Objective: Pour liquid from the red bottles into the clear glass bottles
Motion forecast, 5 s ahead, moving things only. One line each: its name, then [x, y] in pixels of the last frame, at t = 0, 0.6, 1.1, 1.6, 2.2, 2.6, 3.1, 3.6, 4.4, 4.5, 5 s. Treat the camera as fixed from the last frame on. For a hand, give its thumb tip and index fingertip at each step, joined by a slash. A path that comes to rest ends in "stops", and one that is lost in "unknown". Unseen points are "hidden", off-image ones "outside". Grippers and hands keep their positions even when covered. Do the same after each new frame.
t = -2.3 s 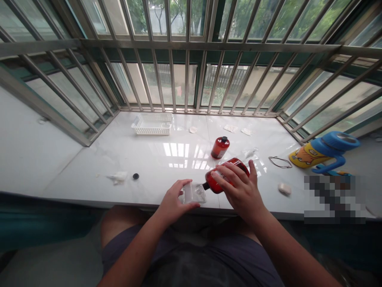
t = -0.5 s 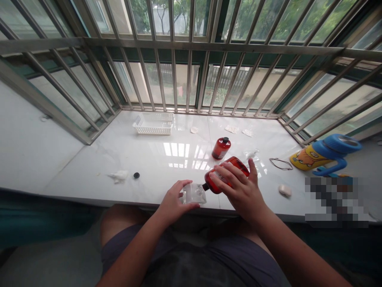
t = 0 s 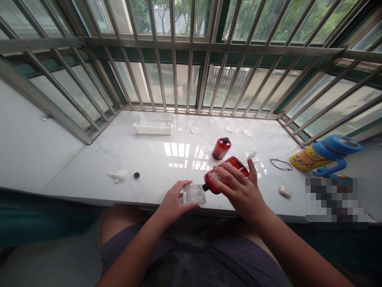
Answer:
red bottle: [223, 176] [223, 175] [222, 175] [220, 176] [219, 176] [218, 184] [216, 181] [201, 179] stops
clear square glass bottle: [194, 194] [194, 194] [194, 194] [194, 194] [193, 193] [191, 193] [186, 184] [174, 178] stops
black bottle cap: [137, 175] [137, 175] [137, 175] [137, 175] [137, 175] [137, 175] [137, 175] [137, 175] [136, 173] [144, 171] [204, 185]
left hand: [199, 206]/[193, 183] [198, 206]/[193, 183] [198, 205]/[193, 184] [198, 205]/[193, 184] [197, 204]/[192, 183] [197, 204]/[191, 183] [189, 194]/[183, 176] [175, 187]/[171, 170] [139, 175]/[142, 170] [147, 173]/[147, 169] [197, 185]/[194, 174]
right hand: [222, 180]/[211, 178] [221, 179]/[210, 177] [219, 180]/[208, 179] [217, 180]/[207, 178] [219, 180]/[206, 177] [222, 188]/[218, 174] [208, 187]/[220, 174] [193, 186]/[204, 170] [204, 188]/[218, 171] [206, 189]/[214, 176] [205, 188]/[202, 180]

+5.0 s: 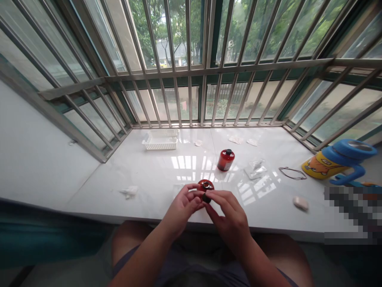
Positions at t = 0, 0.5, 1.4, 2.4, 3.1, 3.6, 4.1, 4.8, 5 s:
red bottle: [206, 190] [204, 188] [206, 190] [252, 193] stops
clear square glass bottle: [178, 191] [178, 191] [178, 191] [178, 191] [178, 191] [180, 192] [191, 194] [195, 195] [194, 196]
black bottle cap: [206, 199] [207, 186] [207, 186] [261, 186] stops
white pump dispenser top: [130, 191] [130, 191] [130, 191] hidden [169, 181] [176, 188] [191, 191] [195, 193] [194, 192]
left hand: [201, 199]/[199, 188] [209, 197]/[205, 175] [210, 200]/[205, 177] [131, 196]/[137, 190] [170, 182]/[164, 177] [181, 192]/[176, 181] [201, 203]/[192, 182] [205, 205]/[195, 183] [205, 205]/[195, 183]
right hand: [210, 202]/[205, 194] [209, 190]/[204, 181] [213, 193]/[219, 185] [248, 189]/[258, 181] [247, 188]/[259, 182] [248, 188]/[259, 181] [226, 205]/[225, 200] [209, 200]/[209, 202] [205, 204]/[206, 207]

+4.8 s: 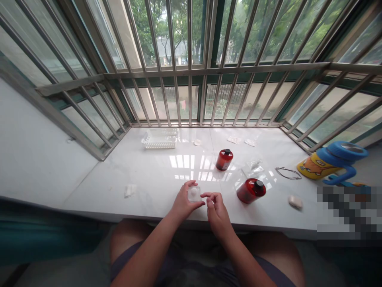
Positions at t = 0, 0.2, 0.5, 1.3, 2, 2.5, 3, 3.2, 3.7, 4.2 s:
red bottle: [251, 191] [251, 191] [251, 191] [251, 191] [251, 191] [251, 191] [253, 189] [261, 190] [274, 186] [274, 188]
clear square glass bottle: [194, 194] [193, 194] [194, 194] [194, 194] [193, 192] [194, 193] [218, 193] [225, 193] [233, 190] [231, 190]
white pump dispenser top: [194, 191] [193, 191] [194, 191] [193, 192] [192, 189] [193, 191] [218, 191] [225, 191] [233, 186] [232, 187]
left hand: [204, 203]/[194, 182] [204, 203]/[194, 181] [203, 203]/[193, 181] [202, 203]/[194, 181] [197, 199]/[195, 182] [201, 200]/[193, 182] [228, 206]/[218, 187] [235, 206]/[225, 188] [242, 202]/[233, 183] [230, 164]/[220, 148]
right hand: [207, 199]/[208, 201] [204, 202]/[204, 205] [203, 202]/[205, 204] [200, 206]/[203, 202] [193, 195]/[197, 190] [207, 197]/[208, 188] [252, 186]/[255, 176] [259, 186]/[263, 178] [271, 184]/[274, 176] [264, 167]/[263, 161]

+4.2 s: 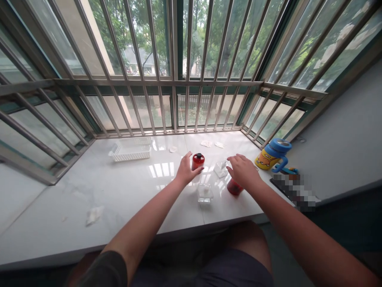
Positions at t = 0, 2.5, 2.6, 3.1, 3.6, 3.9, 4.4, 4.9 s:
red bottle: [235, 186] [235, 186] [235, 186] [235, 186] [229, 174] [217, 164] stops
red bottle: [198, 163] [198, 163] [198, 163] [133, 196] [145, 194] [146, 194] [149, 192] [149, 193]
clear square glass bottle: [205, 194] [203, 195] [203, 194] [197, 169] stops
clear square glass bottle: [221, 169] [221, 169] [221, 169] [221, 169] [221, 169] [221, 169] [169, 191] [204, 199]
black bottle cap: hidden [244, 177] [244, 177] [244, 177] [235, 166] [221, 155] stops
white pump dispenser top: [205, 191] [204, 191] [203, 190] [197, 164] stops
left hand: [202, 169]/[192, 155] [98, 179]/[102, 175] [119, 182]/[115, 176] [140, 189]/[132, 182] [149, 189]/[145, 182] [151, 190]/[147, 182] [154, 190]/[149, 182] [155, 190]/[146, 184]
right hand: [229, 167]/[228, 162] [206, 205]/[199, 194] [206, 200]/[199, 189] [204, 178]/[197, 170] [229, 176]/[238, 164] [208, 170]/[213, 159] [164, 190]/[166, 185] [199, 194]/[206, 198]

